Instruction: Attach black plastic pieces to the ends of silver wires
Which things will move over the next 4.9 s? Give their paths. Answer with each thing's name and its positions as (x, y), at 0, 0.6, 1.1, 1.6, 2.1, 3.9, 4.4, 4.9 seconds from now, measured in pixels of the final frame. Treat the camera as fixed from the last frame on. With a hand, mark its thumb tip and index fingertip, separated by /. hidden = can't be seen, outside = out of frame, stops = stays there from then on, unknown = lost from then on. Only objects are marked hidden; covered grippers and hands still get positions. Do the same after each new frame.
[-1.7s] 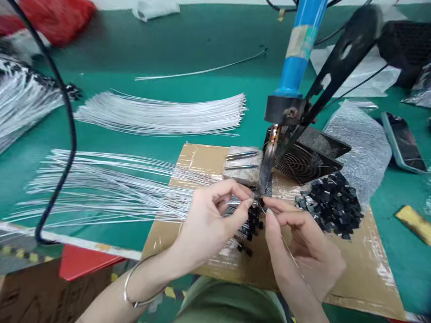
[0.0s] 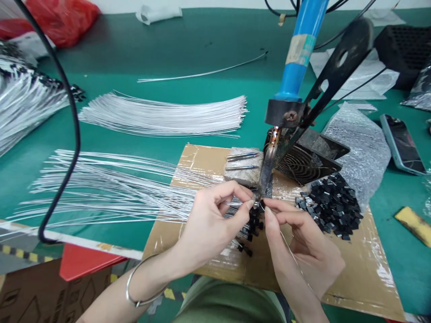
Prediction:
thin solder wire: (292, 256) (293, 257) (359, 262) (354, 229) (356, 231) hidden hidden hidden
pair of silver wires: hidden hidden hidden hidden hidden (166, 138) (159, 130) (136, 173)
left hand: (252, 202)/(252, 210) (251, 203)/(252, 210) (236, 202)/(241, 204) (210, 136)/(210, 136) (198, 121)/(194, 123) (209, 141)/(209, 144) (198, 124)/(200, 126) (202, 212)/(192, 219)
right hand: (268, 214)/(268, 223) (268, 215)/(268, 224) (343, 213)/(327, 216) (381, 228)/(335, 212) (381, 225)/(341, 213) unknown

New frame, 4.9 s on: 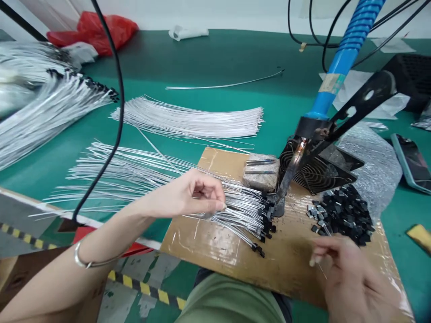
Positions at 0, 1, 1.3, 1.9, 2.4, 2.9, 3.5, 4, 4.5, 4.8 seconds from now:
pair of silver wires: (176, 168) (184, 193) (183, 193) (189, 191) (190, 191) (191, 190) stops
left hand: (226, 207)/(217, 213) (231, 188)/(238, 193) (261, 227)/(262, 232) (267, 222)/(262, 233) (267, 222)/(262, 233) (268, 223)/(261, 231) (270, 225)/(262, 233) (270, 224)/(262, 233) (268, 223)/(264, 231) (268, 219)/(262, 226)

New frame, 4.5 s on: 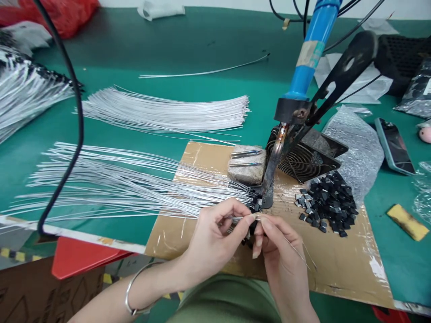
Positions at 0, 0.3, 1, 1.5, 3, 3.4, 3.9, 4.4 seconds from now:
thin solder wire: (296, 249) (296, 247) (295, 244) (297, 242) (342, 281) (345, 266) (306, 245) (301, 251)
small black plastic piece: hidden hidden hidden hidden (300, 225) (307, 218) (266, 214) (260, 216)
left hand: (255, 216)/(250, 225) (254, 212)/(249, 220) (251, 214)/(250, 226) (250, 214)/(251, 225) (250, 209)/(252, 214) (249, 210)/(249, 218) (251, 213)/(251, 222) (254, 215)/(254, 225)
right hand: (263, 219)/(254, 221) (267, 217)/(258, 215) (262, 220)/(257, 222) (263, 220)/(258, 222) (300, 227)/(304, 228) (307, 223)/(307, 218) (271, 216)/(268, 214) (264, 215)/(261, 215)

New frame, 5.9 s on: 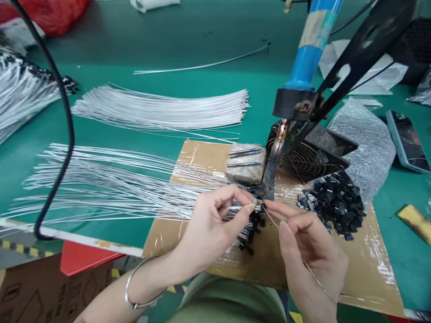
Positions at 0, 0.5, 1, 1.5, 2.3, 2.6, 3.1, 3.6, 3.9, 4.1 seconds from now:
thin solder wire: (306, 265) (307, 256) (309, 252) (309, 252) (308, 253) (307, 253) (306, 253) (304, 253) (303, 254) (301, 256)
small black plastic piece: (260, 205) (261, 198) stops
left hand: (253, 204)/(253, 213) (255, 198)/(254, 205) (255, 195)/(254, 201) (255, 194)/(254, 201) (256, 195)/(256, 202) stops
right hand: (278, 223)/(280, 239) (277, 215)/(281, 232) (279, 212)/(282, 229) (281, 212)/(283, 229) (279, 212)/(282, 230) (277, 213)/(281, 230) (276, 212)/(281, 229) (276, 213)/(279, 228) stops

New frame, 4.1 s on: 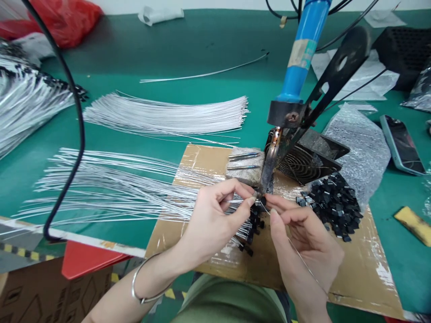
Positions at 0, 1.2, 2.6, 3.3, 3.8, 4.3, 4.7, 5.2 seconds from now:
right hand: (272, 213)/(274, 227) (269, 214)/(272, 228) (269, 214)/(270, 224) (268, 213)/(269, 222) (269, 214)/(270, 226) (269, 213)/(269, 224) (269, 211)/(268, 219) (269, 211)/(268, 219)

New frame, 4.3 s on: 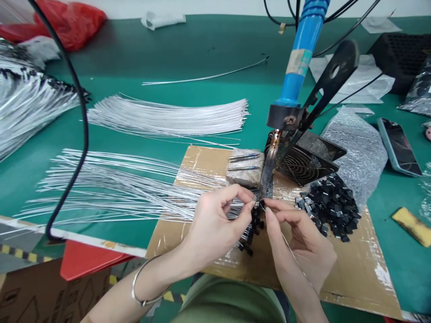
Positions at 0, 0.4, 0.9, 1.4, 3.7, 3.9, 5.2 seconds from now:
pair of silver wires: hidden hidden hidden hidden (144, 173) (166, 189) (168, 186)
left hand: (249, 202)/(252, 210) (250, 202)/(253, 210) (251, 201)/(255, 209) (250, 202)/(253, 210) (217, 210)/(209, 214) (231, 225)/(223, 229) (248, 223)/(244, 235)

